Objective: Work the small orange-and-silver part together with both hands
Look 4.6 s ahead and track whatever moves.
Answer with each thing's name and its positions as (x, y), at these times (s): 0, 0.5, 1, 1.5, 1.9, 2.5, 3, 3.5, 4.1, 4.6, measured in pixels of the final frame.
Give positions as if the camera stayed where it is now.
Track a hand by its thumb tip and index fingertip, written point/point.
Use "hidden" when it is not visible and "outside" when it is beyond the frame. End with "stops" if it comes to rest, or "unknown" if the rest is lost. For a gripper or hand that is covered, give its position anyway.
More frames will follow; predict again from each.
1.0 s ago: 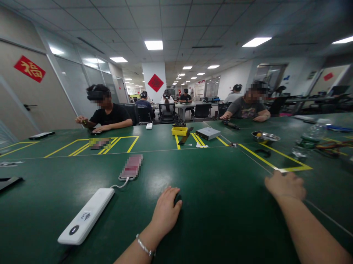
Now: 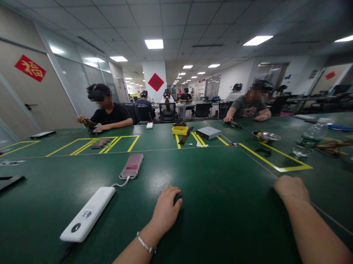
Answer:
small orange plastic cap: hidden (279, 187) (279, 187) (254, 188) (230, 188) (187, 188) (186, 190) (184, 188) stops
small silver metal component: hidden hidden (183, 195) (172, 189) (178, 190) (179, 190) (180, 194) stops
left hand: (180, 200)/(182, 192) (182, 201)/(183, 192) (183, 199)/(183, 196) (174, 187)/(175, 185) (179, 192)/(177, 189) (179, 192)/(179, 191) (180, 198)/(181, 193) stops
right hand: (280, 182)/(282, 183) (242, 173)/(241, 176) (193, 186)/(191, 183) (275, 184)/(274, 184) (223, 178)/(221, 178) (187, 187)/(184, 189) (185, 189)/(185, 192) (190, 186)/(182, 189) (189, 187)/(182, 190) (185, 193)/(183, 191)

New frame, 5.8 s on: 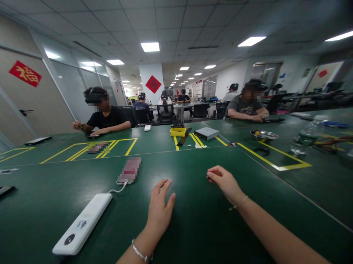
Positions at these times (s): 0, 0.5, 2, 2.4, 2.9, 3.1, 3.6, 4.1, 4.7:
small orange plastic cap: hidden hidden hidden hidden (279, 184) (279, 184) (279, 184) (244, 189) (183, 199)
small silver metal component: hidden hidden hidden hidden (224, 169) (186, 192) (170, 194) (165, 189) (174, 190)
left hand: (172, 196)/(173, 182) (170, 197)/(170, 185) (181, 208)/(182, 194) (181, 208)/(183, 195) (180, 208)/(180, 193) (185, 211)/(183, 192) (172, 194)/(171, 188) (168, 187)/(168, 184) (173, 190)/(177, 195)
right hand: (209, 174)/(211, 174) (276, 184)/(276, 181) unknown

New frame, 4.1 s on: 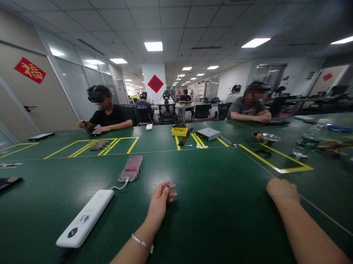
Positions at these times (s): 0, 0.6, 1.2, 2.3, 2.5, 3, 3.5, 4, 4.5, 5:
small orange plastic cap: (247, 190) (185, 197) (182, 199) (188, 191) (188, 190) (189, 188) (188, 190) (184, 191) (184, 190) (221, 189)
small silver metal component: (167, 187) (176, 188) (175, 194) (177, 196) (178, 194) (180, 195) (180, 194) (182, 195) (181, 194) (223, 192)
left hand: (170, 186)/(169, 183) (175, 188)/(178, 193) (178, 199)/(176, 191) (180, 200)/(178, 195) (179, 199)/(178, 194) (181, 199)/(179, 195) (179, 200)/(180, 196) (181, 199)/(182, 197) (181, 199)/(180, 196) (180, 199)/(178, 189)
right hand: (272, 183)/(270, 186) (183, 193)/(182, 194) (184, 202)/(181, 199) (189, 191)/(189, 191) (190, 193)/(192, 191) (190, 190)/(188, 187) (189, 191)/(187, 188) (186, 193)/(182, 191) (186, 194)/(181, 191) (205, 172)/(204, 173)

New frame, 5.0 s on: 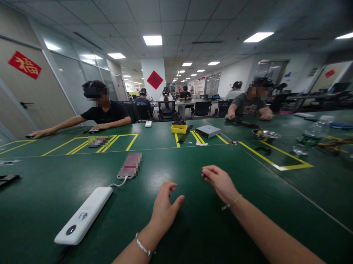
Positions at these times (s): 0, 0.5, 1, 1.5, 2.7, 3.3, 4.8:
small orange plastic cap: (223, 187) (256, 185) (281, 184) (281, 184) (281, 184) (281, 184) hidden
small silver metal component: (222, 191) (259, 189) (287, 187) hidden hidden hidden (173, 187)
left hand: (179, 197)/(177, 187) (174, 199)/(176, 193) (175, 199)/(176, 184) (178, 202)/(179, 187) (178, 202)/(178, 188) (183, 201)/(182, 192) (172, 189)/(172, 184)
right hand: (204, 170)/(203, 170) (278, 181)/(284, 182) (197, 186)/(194, 174) (253, 171)/(259, 167) (274, 178)/(275, 178) (184, 196)/(181, 196) (209, 174)/(207, 172)

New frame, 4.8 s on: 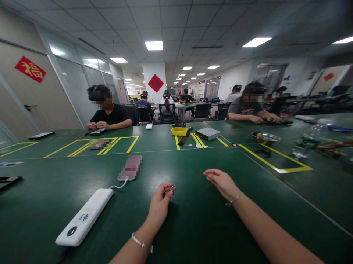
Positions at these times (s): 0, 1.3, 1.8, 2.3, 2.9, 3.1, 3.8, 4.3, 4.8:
small orange plastic cap: hidden (185, 186) (184, 183) (187, 180) (187, 182) (186, 183) (180, 187) (177, 189) (220, 189)
small silver metal component: (173, 188) (176, 191) (176, 193) (177, 193) (181, 195) (180, 195) (179, 196) (177, 197) (222, 195)
left hand: (172, 191)/(172, 186) (176, 193)/(178, 190) (177, 199)/(177, 193) (174, 201)/(174, 197) (179, 202)/(178, 200) (179, 202)/(178, 200) (179, 202)/(178, 199) (178, 202)/(177, 201) (179, 203)/(179, 196)
right hand: (209, 176)/(207, 174) (187, 186)/(185, 188) (187, 189)/(185, 188) (185, 189)/(184, 189) (184, 190)/(182, 189) (185, 190)/(183, 189) (185, 195)/(182, 192) (182, 199)/(179, 195) (259, 182)/(258, 182)

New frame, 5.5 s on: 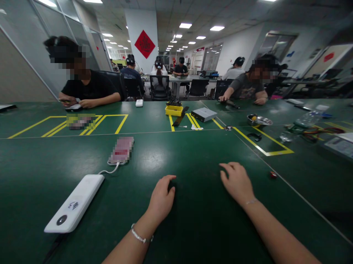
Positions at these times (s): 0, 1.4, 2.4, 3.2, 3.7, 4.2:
small orange plastic cap: (272, 174) (272, 174) (272, 174) hidden hidden (188, 185)
small silver metal component: (274, 176) hidden (198, 182) (165, 180) (173, 185) (178, 183)
left hand: (172, 188)/(175, 177) (178, 198)/(181, 183) (183, 198)/(181, 181) (170, 183)/(164, 176) (174, 188)/(169, 180) (175, 185)/(175, 180)
right hand: (224, 173)/(222, 166) (267, 173)/(267, 170) (200, 184)/(197, 178) (264, 178)/(262, 173) (205, 180)/(204, 178) (185, 188)/(185, 183)

